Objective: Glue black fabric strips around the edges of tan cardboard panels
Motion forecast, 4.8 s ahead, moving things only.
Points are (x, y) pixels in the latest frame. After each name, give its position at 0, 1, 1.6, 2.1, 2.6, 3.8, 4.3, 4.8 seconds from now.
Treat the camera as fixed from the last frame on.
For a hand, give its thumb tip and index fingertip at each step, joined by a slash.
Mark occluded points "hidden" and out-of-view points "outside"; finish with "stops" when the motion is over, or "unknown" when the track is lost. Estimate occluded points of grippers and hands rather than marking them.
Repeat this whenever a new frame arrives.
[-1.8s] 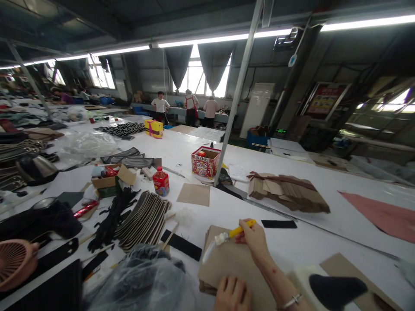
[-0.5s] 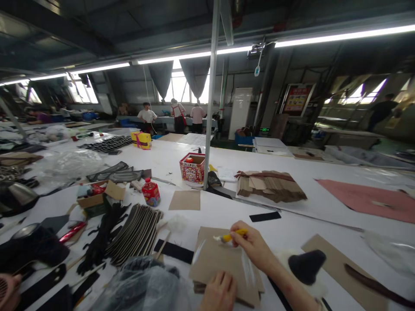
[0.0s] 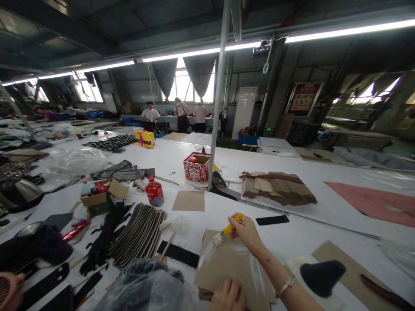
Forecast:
yellow-handled glue brush: (228, 229) outside hidden hidden outside outside outside outside
tan cardboard panel: (232, 268) (227, 260) outside outside outside outside outside outside
left hand: (236, 288)/(241, 292) (233, 291)/(236, 292) outside unknown
right hand: (229, 218)/(230, 222) outside unknown

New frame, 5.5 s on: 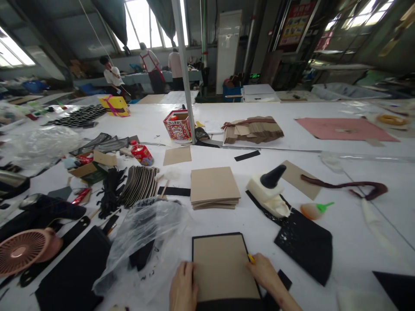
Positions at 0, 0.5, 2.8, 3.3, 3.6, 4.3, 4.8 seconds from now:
yellow-handled glue brush: (252, 260) (254, 255) hidden hidden hidden (247, 301) (247, 272)
black fabric strip: hidden hidden hidden hidden (134, 268) (218, 272) (222, 302)
left hand: (192, 284)/(198, 271) (233, 291)/(225, 262) (152, 244)/(155, 243) unknown

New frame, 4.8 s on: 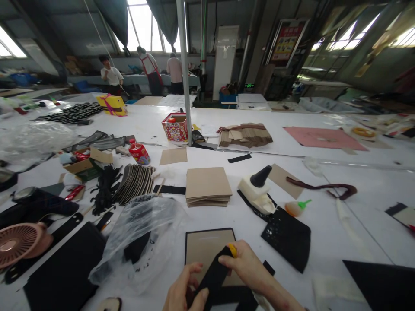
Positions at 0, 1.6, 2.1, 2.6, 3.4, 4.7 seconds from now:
yellow-handled glue brush: (234, 252) (250, 268) (239, 278) (245, 274) (255, 267) (253, 259)
black fabric strip: (213, 279) (218, 267) (220, 258) (219, 265) (236, 270) (212, 244)
left hand: (204, 289)/(201, 267) (209, 275)/(207, 282) (202, 270)/(206, 278) (204, 288)/(204, 274) (203, 310)/(206, 298) (195, 242)/(189, 250)
right hand: (222, 261)/(222, 266) (243, 264)/(243, 264) (220, 268)/(214, 264) unknown

